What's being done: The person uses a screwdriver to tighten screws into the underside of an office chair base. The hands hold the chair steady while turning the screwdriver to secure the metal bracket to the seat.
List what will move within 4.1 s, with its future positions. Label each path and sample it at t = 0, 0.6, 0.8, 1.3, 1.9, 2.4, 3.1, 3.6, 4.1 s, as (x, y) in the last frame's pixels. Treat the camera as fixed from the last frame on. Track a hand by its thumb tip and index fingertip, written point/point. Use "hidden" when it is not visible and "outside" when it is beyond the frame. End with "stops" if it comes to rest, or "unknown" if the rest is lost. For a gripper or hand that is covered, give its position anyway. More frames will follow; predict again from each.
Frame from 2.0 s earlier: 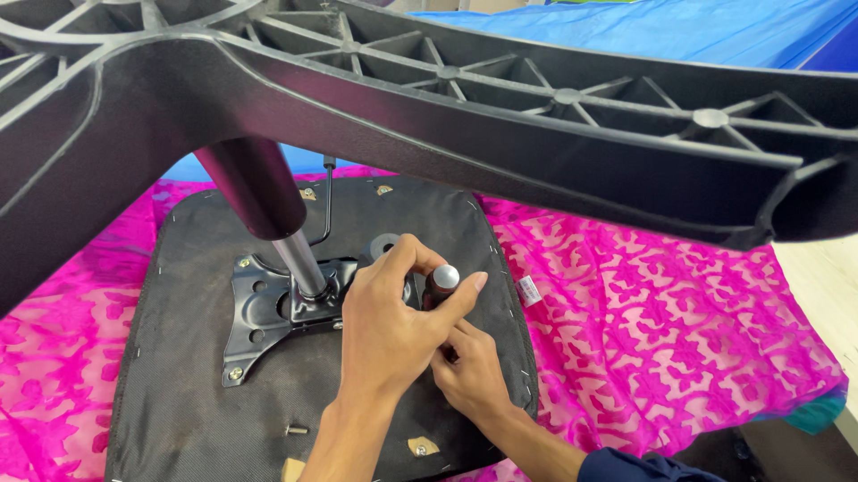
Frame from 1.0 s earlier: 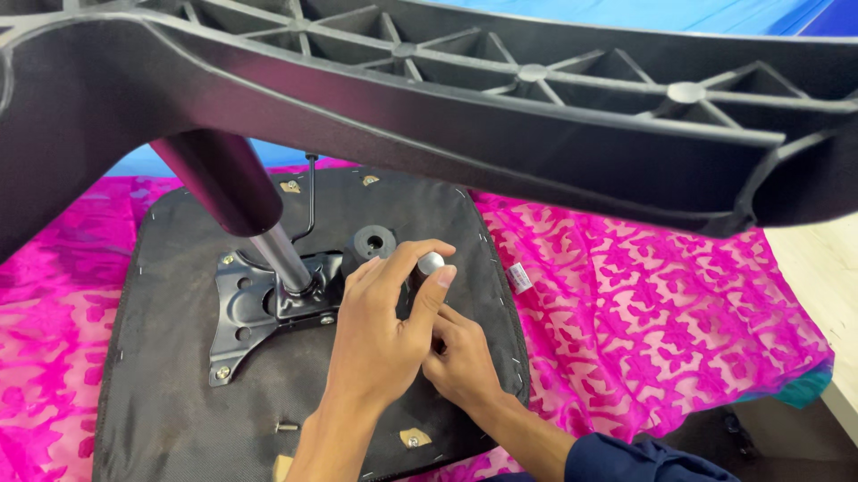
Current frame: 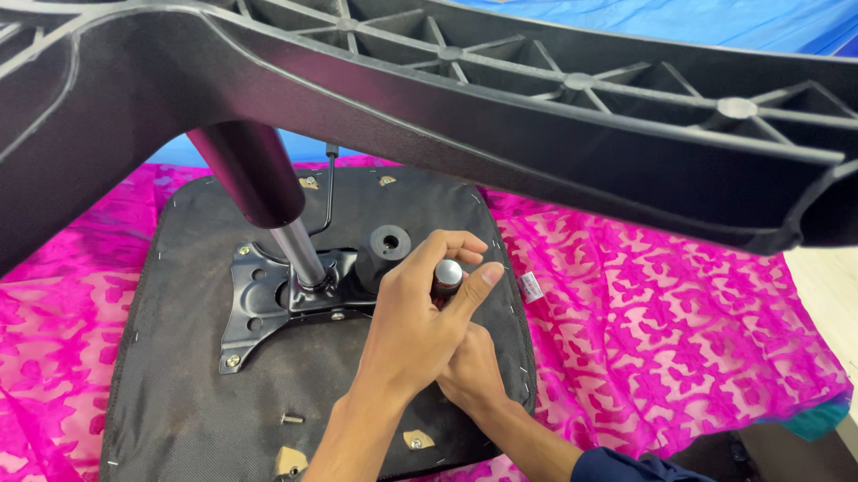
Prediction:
black and red screwdriver: (444, 284) (443, 272) (442, 268) (439, 265) (448, 271) (441, 270) (449, 265) (461, 278) (520, 295)
left hand: (497, 271)/(478, 255) (492, 274)/(461, 254) (494, 275)/(450, 260) (460, 261)/(463, 240) (491, 276)/(461, 247) (471, 265)/(466, 236) (471, 262)/(467, 241) (505, 285)/(466, 257) (520, 302)/(530, 267)

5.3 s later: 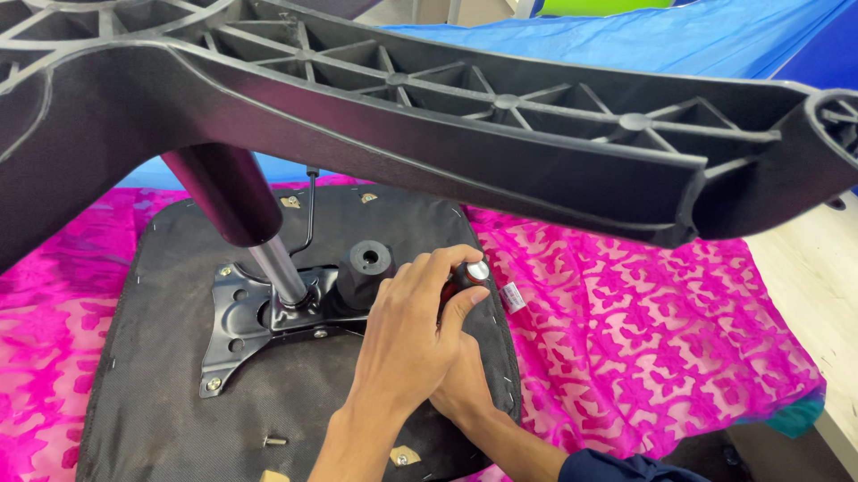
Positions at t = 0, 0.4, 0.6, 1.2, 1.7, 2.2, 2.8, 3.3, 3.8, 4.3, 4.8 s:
black and red screwdriver: (463, 281) (444, 273) (445, 280) (434, 286) (439, 288) (436, 290) (436, 301) (425, 298) (425, 304) (417, 300) (442, 317)
left hand: (482, 291)/(472, 257) (465, 281)/(451, 245) (468, 287)/(461, 250) (469, 288)/(441, 260) (473, 290)/(446, 267) (468, 297)/(439, 288) (464, 311)/(447, 288) (468, 305)/(456, 268) (451, 305)/(452, 262) (452, 289)/(444, 261) (483, 328)/(461, 293)
right hand: (409, 347)/(415, 334) (404, 352)/(412, 334) (404, 352)/(413, 337) (405, 358)/(412, 343) (402, 357)/(412, 344) (402, 358)/(410, 341) (409, 352)/(410, 351) (404, 360)/(407, 345) (404, 353)/(404, 350) (397, 359)/(408, 345) (399, 362)/(403, 352)

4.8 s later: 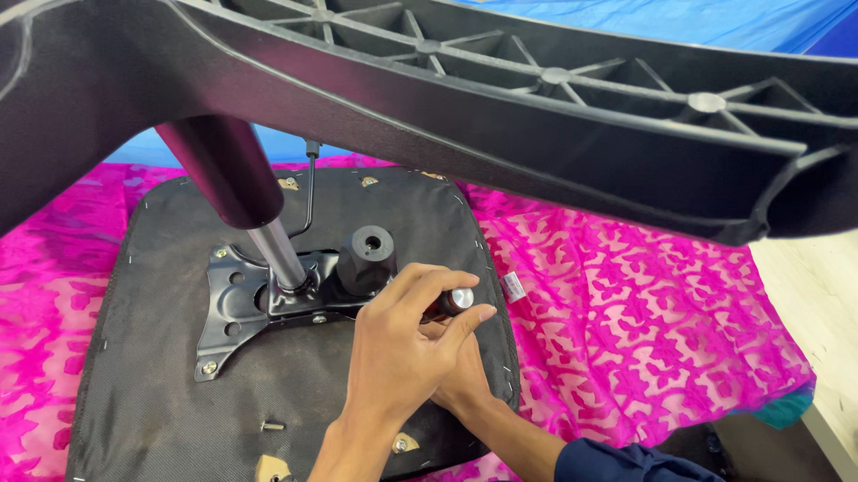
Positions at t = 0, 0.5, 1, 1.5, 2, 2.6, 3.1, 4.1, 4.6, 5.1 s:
black and red screwdriver: (448, 304) (407, 286) (397, 280) (393, 277) (394, 279) (391, 277) (392, 278) (403, 283) stops
left hand: (490, 317)/(469, 281) (448, 287)/(429, 257) (435, 279)/(412, 251) (431, 274)/(409, 247) (432, 276)/(412, 248) (428, 273)/(408, 246) (429, 274)/(410, 250) (439, 281)/(422, 256) stops

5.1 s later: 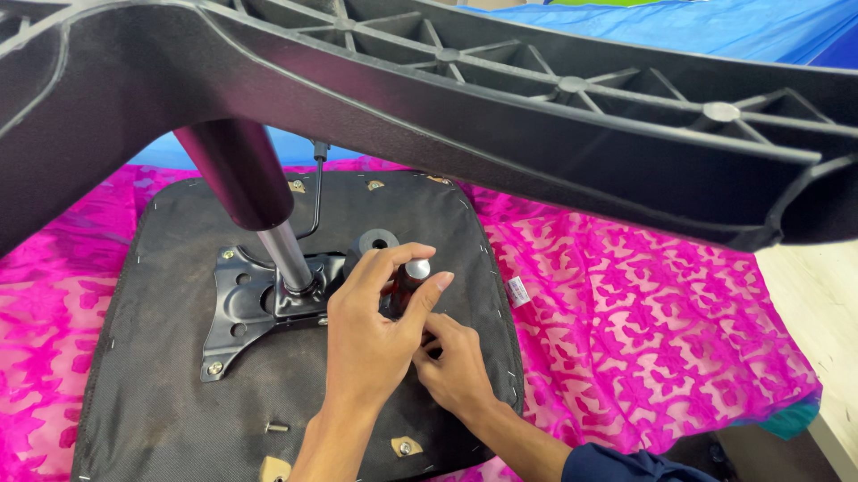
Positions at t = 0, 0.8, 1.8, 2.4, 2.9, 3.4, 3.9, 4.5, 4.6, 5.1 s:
black and red screwdriver: (410, 283) (411, 282) (409, 281) (411, 281) (411, 282) (413, 283) (413, 283) (406, 272) (392, 267) (382, 268)
left hand: (446, 279)/(430, 254) (447, 281)/(431, 253) (443, 278)/(429, 253) (446, 278)/(429, 252) (447, 280)/(431, 255) (448, 280)/(432, 254) (447, 280)/(433, 255) (431, 270)/(422, 251) (413, 263)/(408, 247) (409, 262)/(397, 246)

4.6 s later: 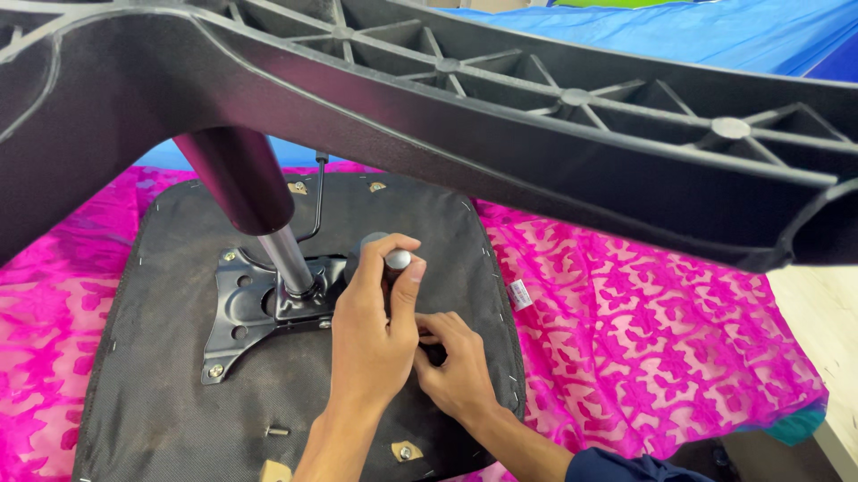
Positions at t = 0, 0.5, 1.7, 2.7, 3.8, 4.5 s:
black and red screwdriver: (395, 270) (386, 271) (392, 275) (416, 283) (394, 281) (367, 294)
left hand: (417, 267)/(412, 251) (412, 266)/(401, 250) (420, 270)/(404, 251) (443, 296)/(423, 271) (428, 287)/(412, 271) (402, 296)/(384, 280)
right hand: (411, 348)/(408, 321) (407, 347)/(407, 326) (410, 345)/(407, 328) (416, 347)/(413, 325) (416, 335)/(417, 325) (422, 352)/(428, 343)

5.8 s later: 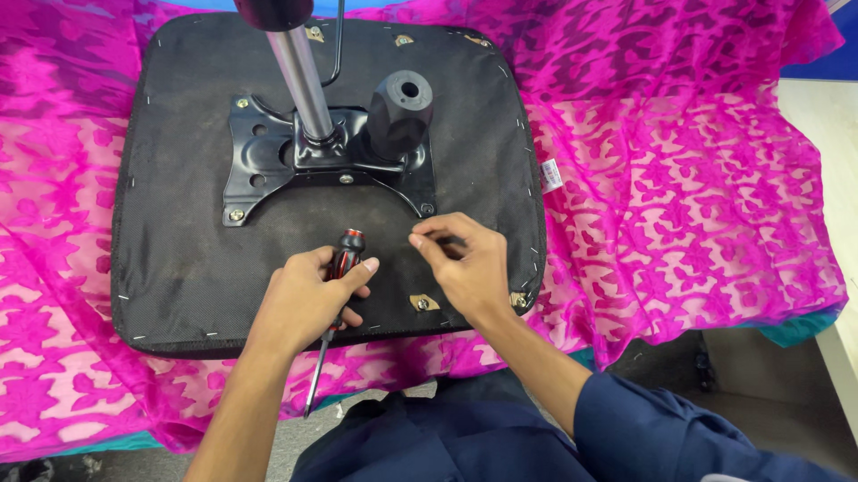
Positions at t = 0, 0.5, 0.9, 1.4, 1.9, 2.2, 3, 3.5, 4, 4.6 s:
black and red screwdriver: (337, 292) (387, 245) (346, 206) (201, 168) (175, 142) (176, 143) (157, 143) (146, 152) (146, 160) (137, 156)
left hand: (375, 263)/(360, 279) (405, 208)/(415, 225) (371, 185)/(368, 175) (203, 126)/(184, 109) (193, 122)/(157, 97) (199, 124)/(163, 95) (163, 114)/(138, 92) (154, 126)/(125, 102) (154, 137)/(123, 112) (143, 130)/(108, 106)
right hand: (418, 240)/(419, 231) (390, 256)/(395, 211) (352, 253)/(361, 178) (428, 236)/(435, 216) (415, 227)/(416, 221) (369, 226)/(372, 221) (346, 243)/(349, 239) stops

